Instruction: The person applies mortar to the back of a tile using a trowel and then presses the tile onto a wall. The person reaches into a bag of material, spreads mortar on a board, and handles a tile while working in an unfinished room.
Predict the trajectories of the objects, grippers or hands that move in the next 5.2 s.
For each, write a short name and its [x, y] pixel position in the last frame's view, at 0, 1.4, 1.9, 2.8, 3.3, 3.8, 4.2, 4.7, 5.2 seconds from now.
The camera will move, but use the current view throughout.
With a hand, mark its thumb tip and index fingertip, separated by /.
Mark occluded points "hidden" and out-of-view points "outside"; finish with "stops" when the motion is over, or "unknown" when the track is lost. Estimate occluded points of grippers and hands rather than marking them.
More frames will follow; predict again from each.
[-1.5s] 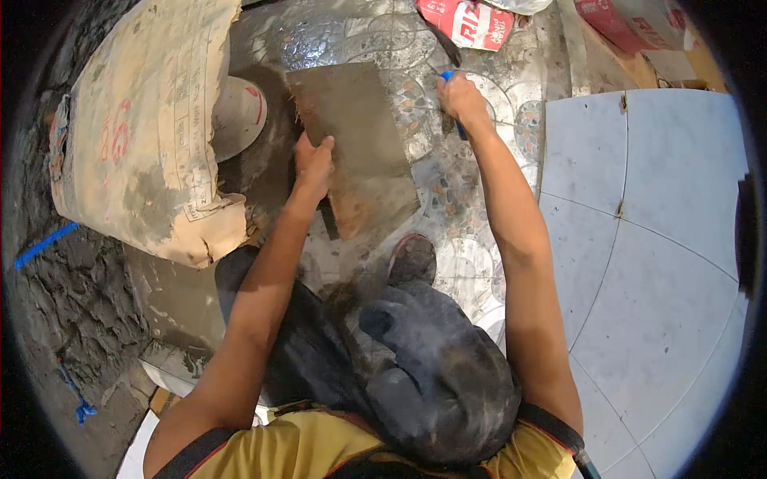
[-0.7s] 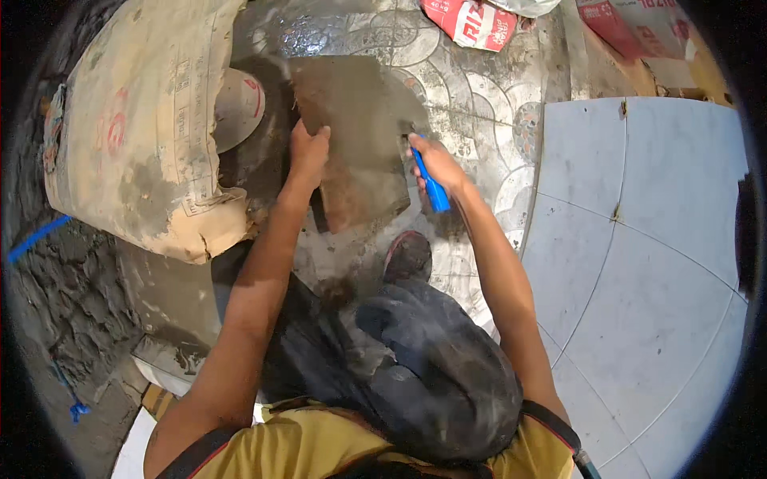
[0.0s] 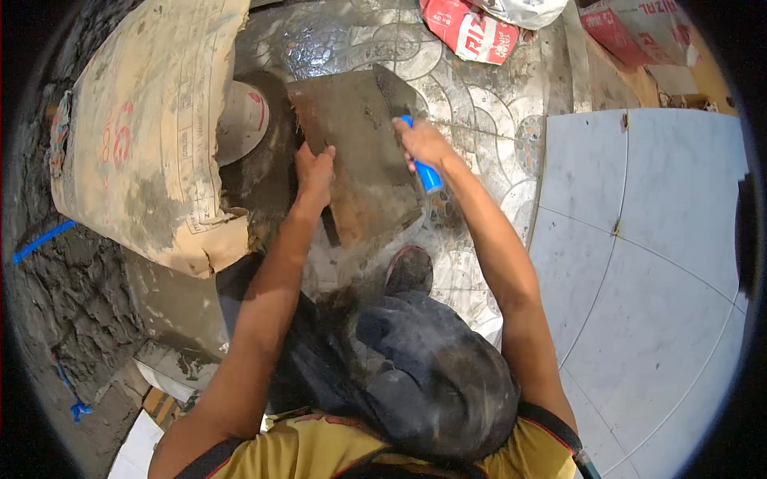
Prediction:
square mortar board: [357, 153] outside outside outside outside outside outside outside outside
blue-handled trowel: [406, 122] outside [557, 19] [616, 10] [586, 43] [589, 22] [555, 17] [547, 11] [657, 34]
open white and red cement sack: [489, 22] [489, 22] [489, 22] [489, 22] [489, 22] [489, 22] [489, 22] [478, 27] [550, 39]
left hand: [332, 148]/[325, 133] outside outside outside outside outside outside outside outside
right hand: [395, 122]/[408, 144] outside/[546, 9] [544, 4]/[547, 12] [615, 7]/[624, 19] [597, 54]/[602, 62] [574, 5]/[576, 15] [546, 9]/[558, 30] [532, 12]/[537, 19] [643, 32]/[651, 42]

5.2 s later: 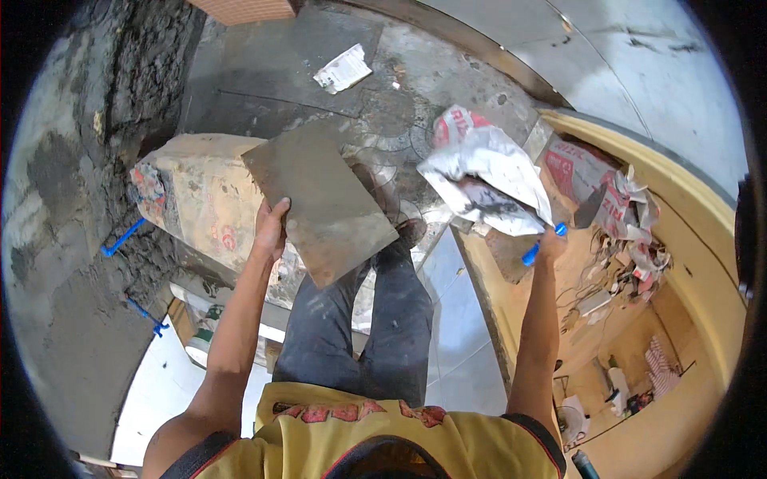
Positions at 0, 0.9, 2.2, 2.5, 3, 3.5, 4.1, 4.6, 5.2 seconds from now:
square mortar board: [319, 199] [291, 172] [376, 307] [366, 301] [333, 336] [316, 374] [301, 395] [275, 365] [278, 361]
blue-handled trowel: [561, 229] [332, 242] [413, 315] [404, 316] [371, 337] [347, 373] [316, 394] [287, 366] [287, 369]
open white and red cement sack: [485, 176] [497, 143] stops
stack of terracotta-backed tiles: [246, 8] [246, 8] [239, 2] [236, 16] [185, 93] [179, 354] [241, 431] [291, 423] [329, 405]
left hand: [286, 200]/[285, 186] [291, 213]/[309, 197] [388, 333]/[391, 327] [382, 330]/[383, 318] [359, 351]/[355, 338] [339, 384]/[335, 374] [318, 400]/[315, 393] [292, 369]/[288, 359] [289, 367]/[287, 357]
right hand: [545, 223]/[544, 232] [331, 251]/[337, 243] [249, 3]/outside [242, 2]/outside [195, 42]/[190, 35] [156, 308]/[139, 289] [224, 419]/[221, 416] [282, 418]/[286, 419] [326, 400]/[328, 399]

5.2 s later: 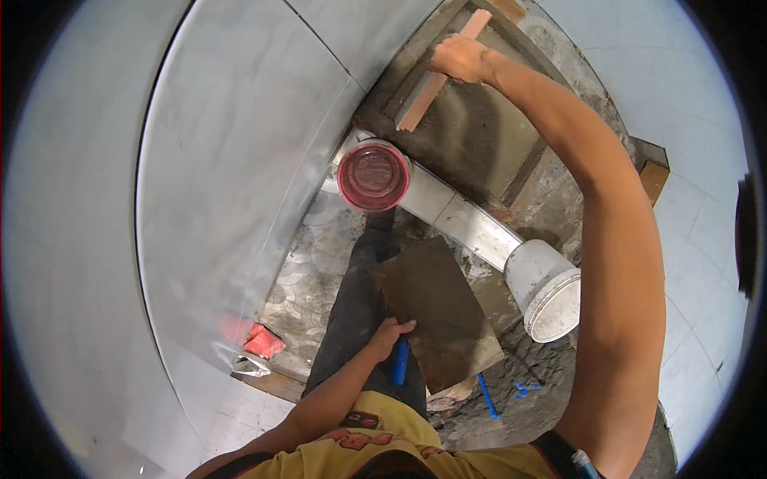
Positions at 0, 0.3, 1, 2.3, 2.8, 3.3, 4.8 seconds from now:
square mortar board: [437, 311] [438, 307] [436, 303] [412, 295] [399, 302] [407, 312] [384, 413]
blue-handled trowel: [401, 350] [405, 347] [403, 344] [392, 341] [382, 345] [360, 337] [347, 427]
stack of terracotta-backed tiles: [441, 72] [429, 58] [415, 55] [413, 50] [413, 47] [400, 45] [400, 45]
left hand: [414, 323]/[409, 327] [413, 320]/[410, 326] [412, 316]/[414, 315] [398, 312]/[398, 313] [386, 316]/[391, 315] [377, 315]/[383, 312] [381, 427]/[382, 415]
right hand: [449, 69]/[444, 68] [441, 52]/[432, 51] [420, 47]/[409, 38] [366, 97]/[410, 70] [370, 96]/[406, 64] [482, 411]/[488, 407] [328, 369]/[329, 368]

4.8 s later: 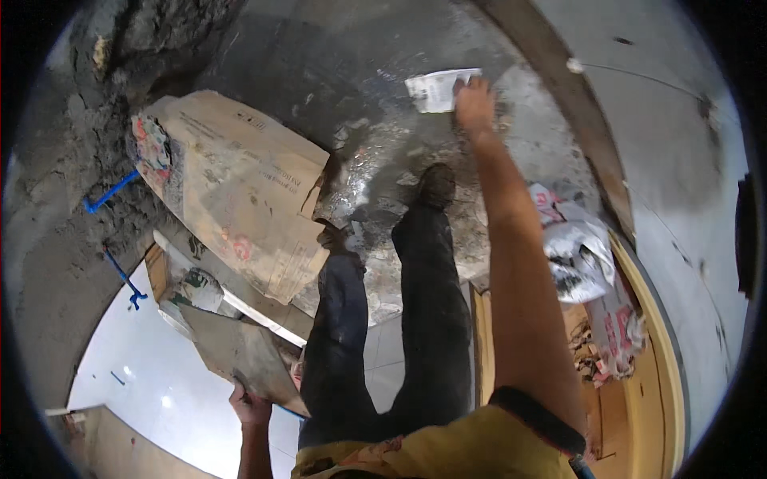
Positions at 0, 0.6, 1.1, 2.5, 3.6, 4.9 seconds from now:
square mortar board: [243, 356] [240, 347] [244, 357] [246, 375] [225, 358] [164, 367]
blue-handled trowel: [285, 408] [267, 389] [270, 400] [272, 410] [250, 384] [216, 394]
white printed packet: [441, 90] [281, 174] [224, 212] [224, 212] [224, 212] hidden
large gray cement-covered sheet: [366, 54] [366, 54] [405, 75] [332, 14] [61, 310] [105, 339]
left hand: [239, 380]/[246, 365] [233, 372]/[247, 359] [233, 382]/[244, 370] [244, 398]/[246, 385] [228, 376]/[226, 367] [172, 386]/[176, 372]
right hand: [465, 97]/[465, 90] [315, 178]/[322, 168] [435, 145]/[435, 148] [367, 124]/[367, 123] [112, 381]/[118, 377] [415, 425]/[435, 396]

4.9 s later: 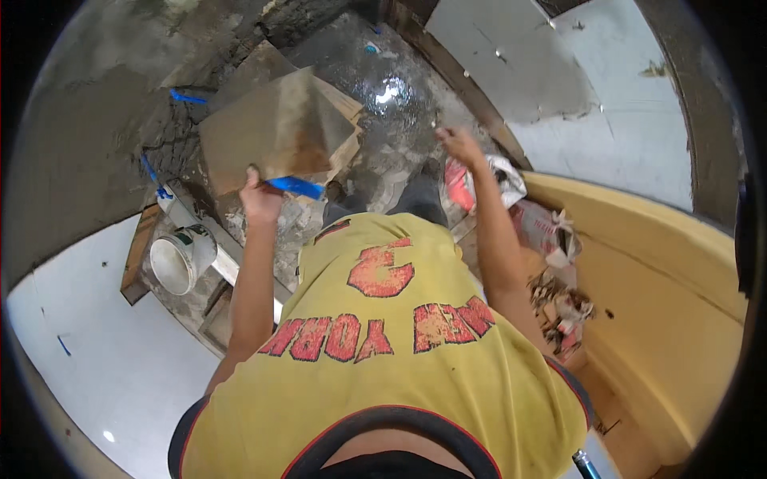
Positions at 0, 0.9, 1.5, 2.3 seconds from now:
square mortar board: [273, 134] [278, 150] [248, 152] [260, 223]
blue-handled trowel: [288, 183] [494, 121] [434, 76] [413, 57]
left hand: [251, 167]/[264, 157] [271, 177]/[266, 172] [246, 170]/[239, 166] [275, 228]/[267, 231]
right hand: [436, 140]/[439, 135] [495, 130]/[493, 132] [430, 78]/[439, 78] [410, 60]/[417, 60]

